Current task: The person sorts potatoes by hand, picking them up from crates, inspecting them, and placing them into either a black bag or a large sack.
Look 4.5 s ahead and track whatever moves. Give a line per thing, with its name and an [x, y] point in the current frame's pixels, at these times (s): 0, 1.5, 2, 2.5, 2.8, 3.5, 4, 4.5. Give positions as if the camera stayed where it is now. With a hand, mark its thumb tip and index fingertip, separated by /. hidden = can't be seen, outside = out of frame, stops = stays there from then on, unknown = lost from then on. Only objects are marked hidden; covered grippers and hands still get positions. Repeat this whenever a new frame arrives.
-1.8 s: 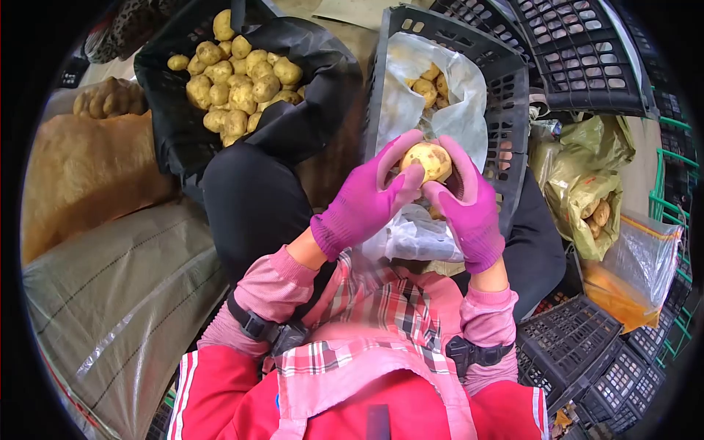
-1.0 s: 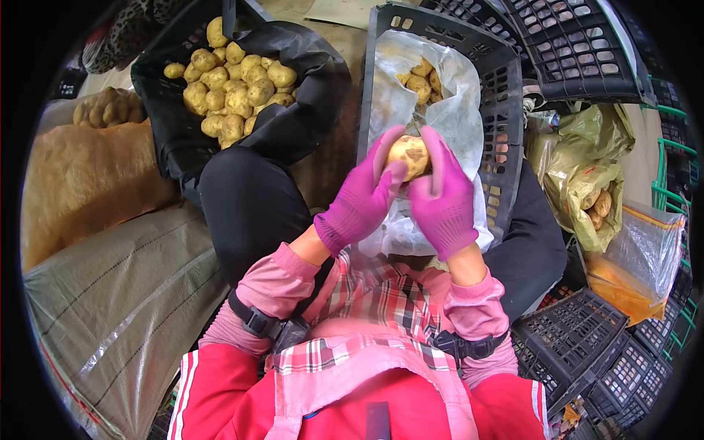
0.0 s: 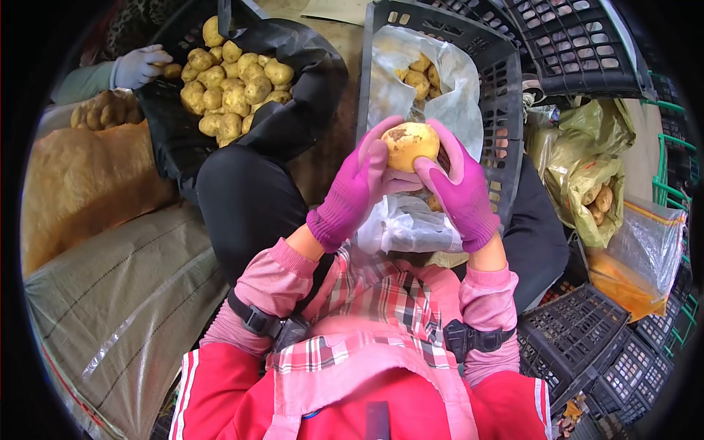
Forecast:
round yellow potato with brown patches: [410, 146] [387, 148] hidden hidden hidden hidden hidden hidden
smooth oval yellow potato: hidden hidden [442, 176] [442, 176] [441, 183] [418, 152] [427, 154] [407, 169]
left hand: [383, 138]/[402, 122] [353, 129]/[372, 118] [343, 130]/[347, 117] [367, 134]/[372, 124] [370, 139]/[374, 130] [390, 144]/[402, 138] [378, 135]/[406, 145] [362, 133]/[402, 132]
right hand: [416, 166]/[428, 124] [430, 164]/[427, 135] [432, 152]/[428, 137] [458, 155]/[463, 149] [433, 183]/[442, 168] [427, 175]/[428, 118] [427, 182]/[445, 128] [423, 168]/[419, 140]

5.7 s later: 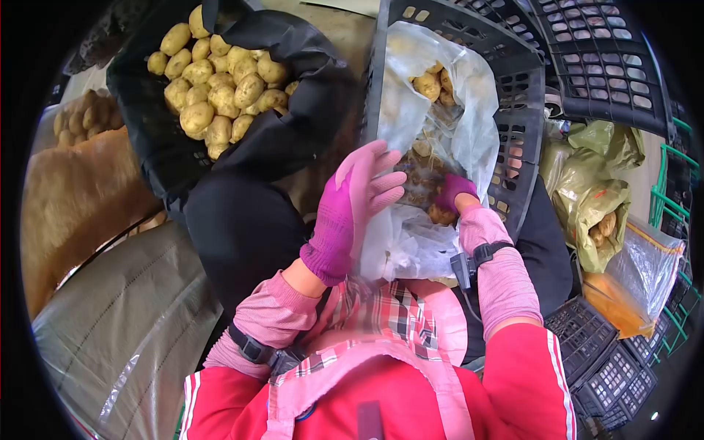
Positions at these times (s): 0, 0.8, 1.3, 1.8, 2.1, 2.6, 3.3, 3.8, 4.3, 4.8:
large muddy potato: [443, 211] [431, 206] [410, 200] [406, 206] [393, 205] [419, 213] [413, 223] [406, 222] [404, 222] [423, 223]
left hand: [367, 155]/[380, 145] [415, 214]/[424, 172] [405, 205]/[406, 160] [411, 195]/[398, 166] [397, 188]/[401, 178] [430, 251]/[440, 201] [412, 195]/[418, 201] [405, 189]/[404, 197] [418, 216]/[402, 201] [417, 213]/[418, 198]
right hand: [433, 197]/[446, 180] [425, 254]/[453, 191] [415, 251]/[451, 183] [426, 203]/[450, 172] [424, 190]/[418, 182] [433, 193]/[430, 194] [436, 237]/[437, 206] [412, 231]/[427, 197] [430, 198]/[421, 204] [465, 203]/[454, 181]

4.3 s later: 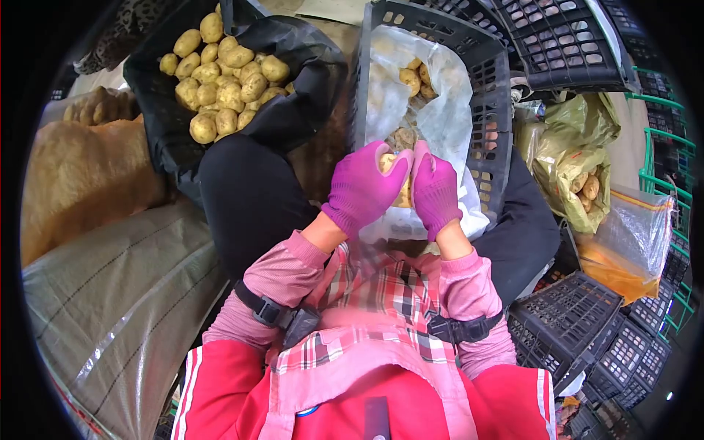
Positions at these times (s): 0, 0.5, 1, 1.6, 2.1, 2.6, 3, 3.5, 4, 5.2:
large muddy potato: [396, 179] [414, 176] [403, 171] [402, 156] [399, 168] [397, 165] [396, 169] [395, 163] [409, 158] [414, 155]
left hand: [407, 160]/[392, 154] [405, 149]/[404, 142] [402, 189]/[396, 137] [373, 123]/[397, 121] [377, 130]/[395, 134] [384, 136]/[394, 128] [377, 131]/[393, 128] [367, 119]/[390, 121] [387, 126]/[403, 131] [415, 169]/[408, 123]
right hand: [415, 148]/[409, 161] [446, 150]/[435, 140] [403, 176]/[416, 146] [432, 164]/[439, 132] [391, 169]/[411, 135] [402, 186]/[413, 139] [421, 175]/[420, 141] [412, 185]/[410, 152] [417, 181]/[431, 139] [437, 170]/[448, 127]

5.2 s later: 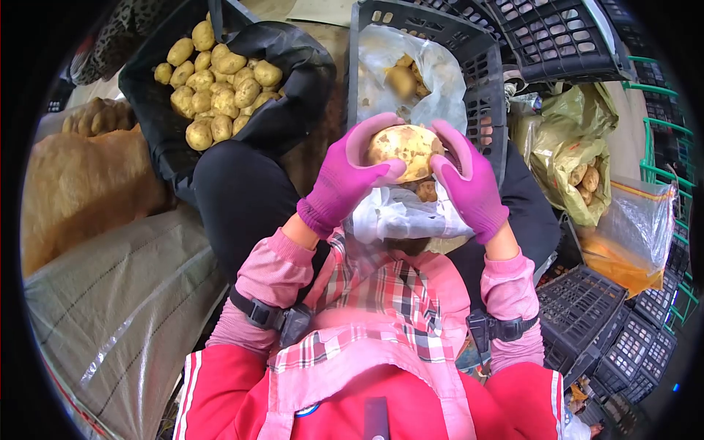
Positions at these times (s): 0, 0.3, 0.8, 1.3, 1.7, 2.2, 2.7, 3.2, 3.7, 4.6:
large muddy potato: [404, 153] [404, 156] [406, 148] [390, 155] [389, 165] [387, 172] [397, 174] [386, 170] [405, 204] hidden
left hand: [403, 167]/[396, 121] [402, 154]/[402, 128] [383, 129]/[399, 123] [376, 130]/[388, 123] [378, 133]/[395, 132] [375, 133]/[395, 139] [381, 141]/[410, 143] [383, 155]/[410, 150] [411, 236]/[417, 211] [301, 45]/[312, 28]
right hand: [428, 167]/[438, 123] [408, 173]/[430, 127] [432, 152]/[427, 134] [418, 171]/[421, 142] [413, 177]/[409, 150] [414, 180]/[409, 158] [382, 185]/[408, 131] [410, 164]/[426, 122] [430, 163]/[403, 156] [463, 128]/[447, 123]

